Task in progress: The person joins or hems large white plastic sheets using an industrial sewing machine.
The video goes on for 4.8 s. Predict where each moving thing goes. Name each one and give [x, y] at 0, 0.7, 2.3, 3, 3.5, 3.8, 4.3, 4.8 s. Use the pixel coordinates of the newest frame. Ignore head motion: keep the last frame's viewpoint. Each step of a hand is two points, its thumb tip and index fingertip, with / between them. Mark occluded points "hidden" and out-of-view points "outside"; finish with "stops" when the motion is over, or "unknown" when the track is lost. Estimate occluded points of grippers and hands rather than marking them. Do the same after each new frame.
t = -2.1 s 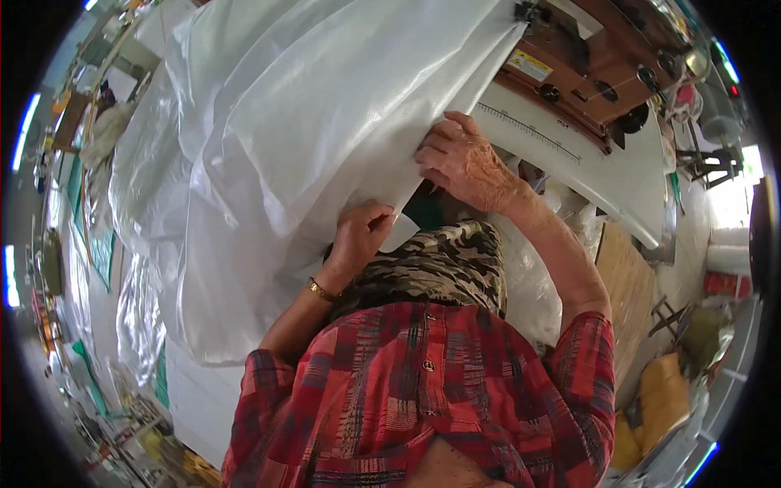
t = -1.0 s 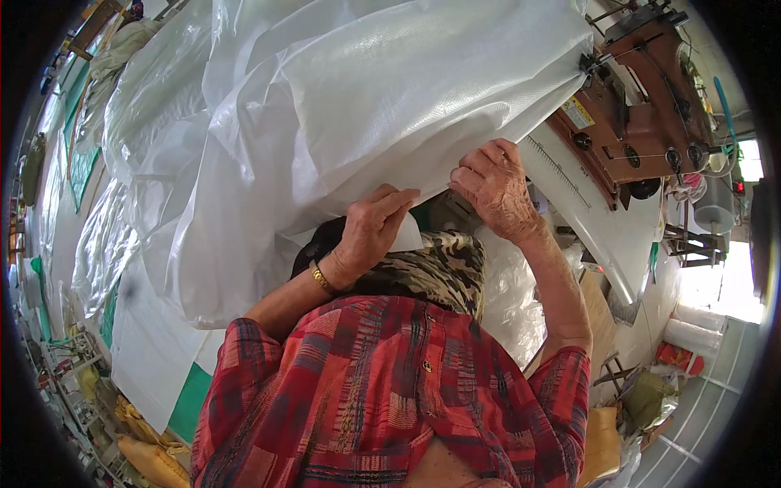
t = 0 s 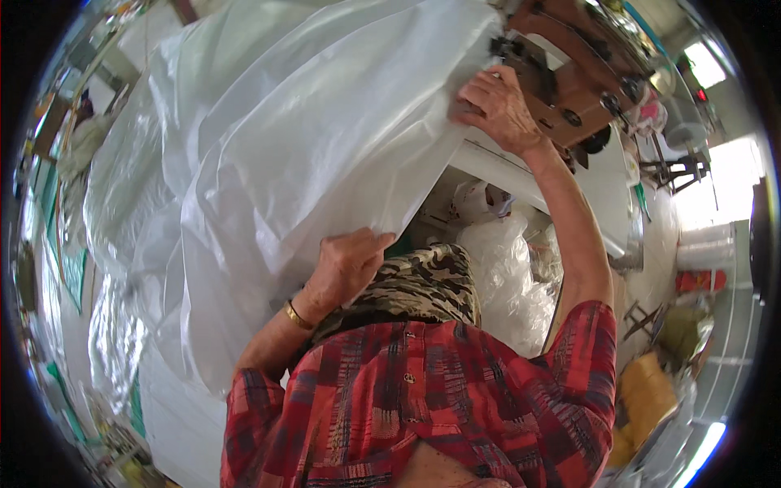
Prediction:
large white plastic sheet: [281, 171] [324, 111] [300, 142] [313, 142] [320, 140] [337, 154] [290, 140] [295, 135]
left hand: [380, 252]/[392, 240] [419, 207]/[430, 202] [156, 272]/[174, 239] [154, 284]/[120, 245] [152, 287]/[106, 233] [115, 274]/[104, 225] [130, 278]/[145, 243] [128, 257]/[137, 233]
right hand: [458, 116]/[464, 102] [460, 101]/[457, 115] [504, 118]/[480, 132] [468, 179]/[468, 148] [451, 159]/[444, 140] [489, 179]/[479, 184] [408, 220]/[383, 220] [352, 177]/[342, 190]

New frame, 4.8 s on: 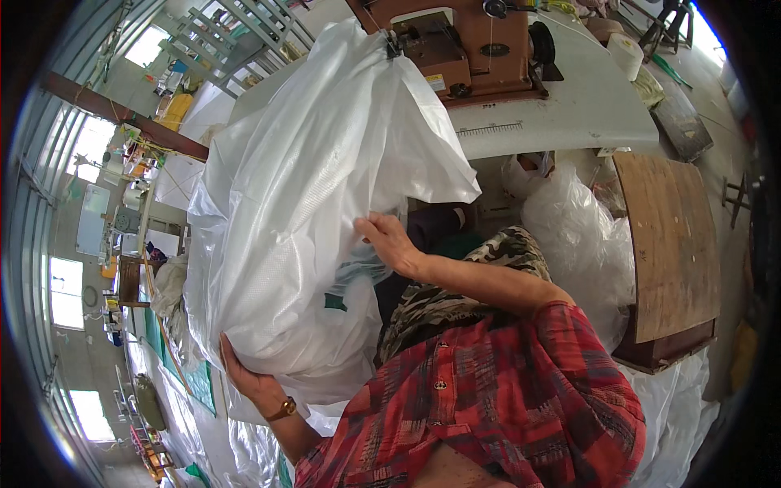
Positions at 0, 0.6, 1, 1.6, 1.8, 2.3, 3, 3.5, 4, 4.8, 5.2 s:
large white plastic sheet: [299, 213] [295, 213] [295, 218] [297, 229] [299, 226] [311, 217] [296, 221] [287, 240] [291, 249] [294, 202] [301, 231]
left hand: [220, 341]/[224, 325] [362, 266]/[353, 251] [370, 246]/[366, 238] [396, 238]/[388, 236] [397, 237]/[392, 235] [391, 224]/[386, 232] [400, 216]/[404, 202] [408, 211]/[409, 197] [387, 187]/[395, 186] [403, 204]/[390, 210] [418, 203]/[413, 213]
right hand: [356, 221]/[358, 233] [368, 278]/[370, 266] [441, 235]/[446, 226] [414, 264]/[418, 261] [402, 279]/[406, 274] [395, 284]/[395, 279] [442, 194]/[437, 182] [414, 191]/[412, 174] [423, 210]/[403, 206] [351, 237]/[337, 216] [438, 222]/[436, 216]

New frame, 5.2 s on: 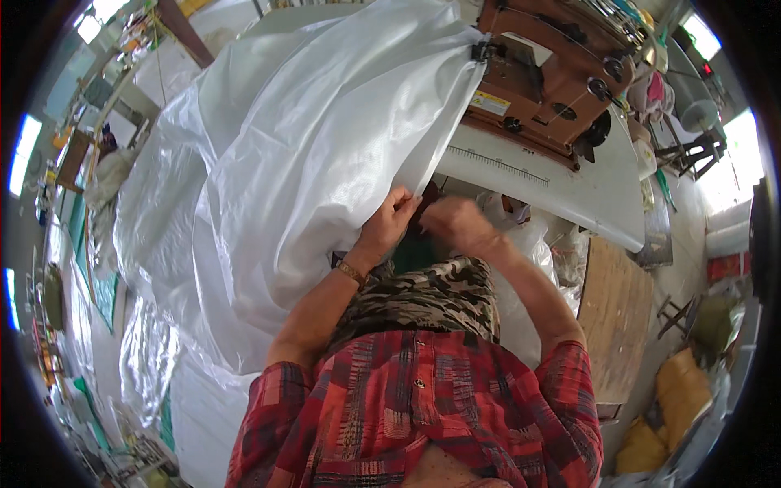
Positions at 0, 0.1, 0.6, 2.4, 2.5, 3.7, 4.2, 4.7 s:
large white plastic sheet: [287, 177] [289, 179] [286, 194] [318, 137] [320, 133] [314, 128] [293, 128] [288, 130]
left hand: [421, 204]/[410, 209] [422, 198]/[415, 207] [422, 207]/[416, 211] [434, 204]/[444, 191] [435, 203]/[444, 191] [453, 127]/[453, 121] [462, 104]/[461, 98] [466, 94]/[462, 90]
right hand: [429, 229]/[428, 222] [448, 206]/[439, 192] [443, 194]/[433, 192] [462, 110]/[474, 93] [463, 109]/[473, 92] [478, 104]/[478, 80] stops

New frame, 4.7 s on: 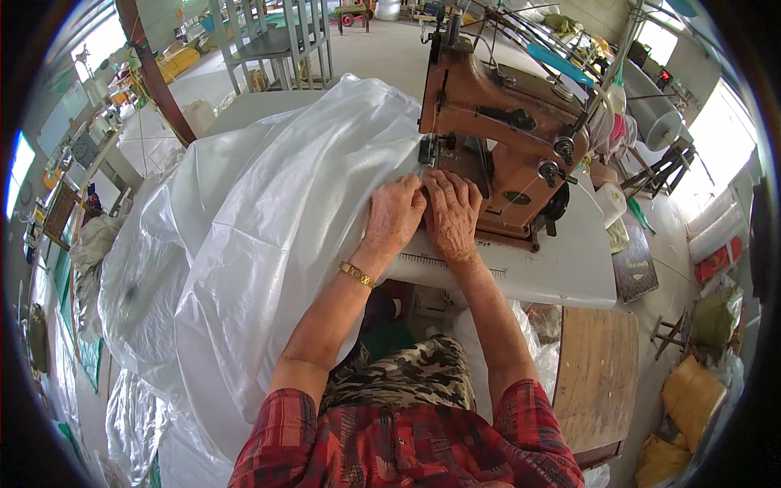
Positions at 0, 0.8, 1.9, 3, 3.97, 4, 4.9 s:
large white plastic sheet: [250, 244] [252, 242] [272, 233] [253, 258] [186, 241] [187, 241] [235, 272]
left hand: [417, 194]/[412, 191] [355, 144]/[350, 120] [306, 188]/[303, 184] [342, 348]/[349, 337] unknown
right hand: [427, 200]/[431, 176] [436, 203]/[434, 181] [445, 5]/[458, 19] [318, 324]/[312, 303] [284, 320]/[292, 286] [290, 305]/[303, 276] [291, 313]/[302, 312]

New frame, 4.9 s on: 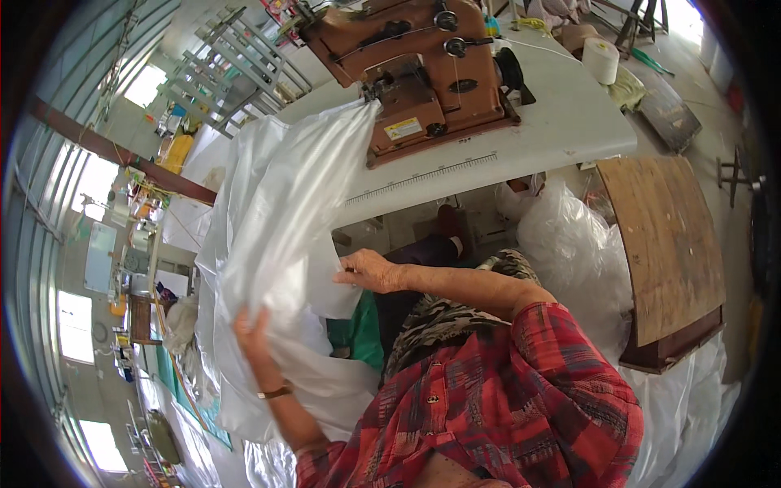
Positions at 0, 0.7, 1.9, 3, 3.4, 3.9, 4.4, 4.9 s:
large white plastic sheet: [281, 268] [304, 268] [301, 264] [303, 266] [305, 274] [310, 273] [321, 262] [321, 263]
left hand: [264, 307]/[250, 300] [233, 283]/[231, 284] [236, 278]/[236, 282] [290, 308]/[280, 304] [310, 322]/[304, 318] [325, 324]/[322, 333] [336, 329]/[334, 340] [331, 325]/[328, 341]
right hand: [336, 280]/[348, 277] [402, 331]/[422, 320] [383, 90]/[382, 86] [449, 229]/[451, 240] [411, 236]/[408, 225] [430, 267]/[427, 262] [366, 281]/[371, 292] [367, 281]/[370, 287]

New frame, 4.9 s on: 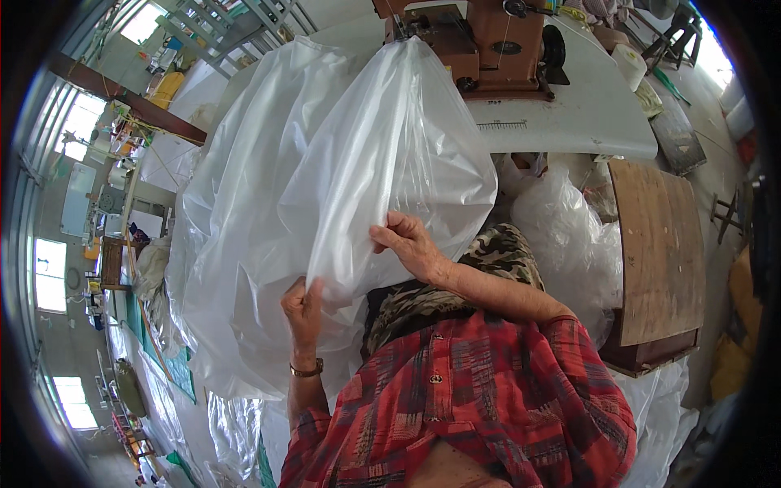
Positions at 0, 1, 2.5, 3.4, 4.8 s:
large white plastic sheet: [317, 207] [318, 198] [319, 201] [314, 196] [288, 196]
left hand: [319, 278]/[313, 296] [356, 200]/[353, 203] [389, 201]/[387, 214] [404, 198]/[399, 201] [385, 201]/[380, 200]
right hand: [369, 233]/[369, 240] [425, 141]/[426, 137] [390, 256]/[394, 241] [468, 184]/[477, 176] [364, 216]/[359, 202]

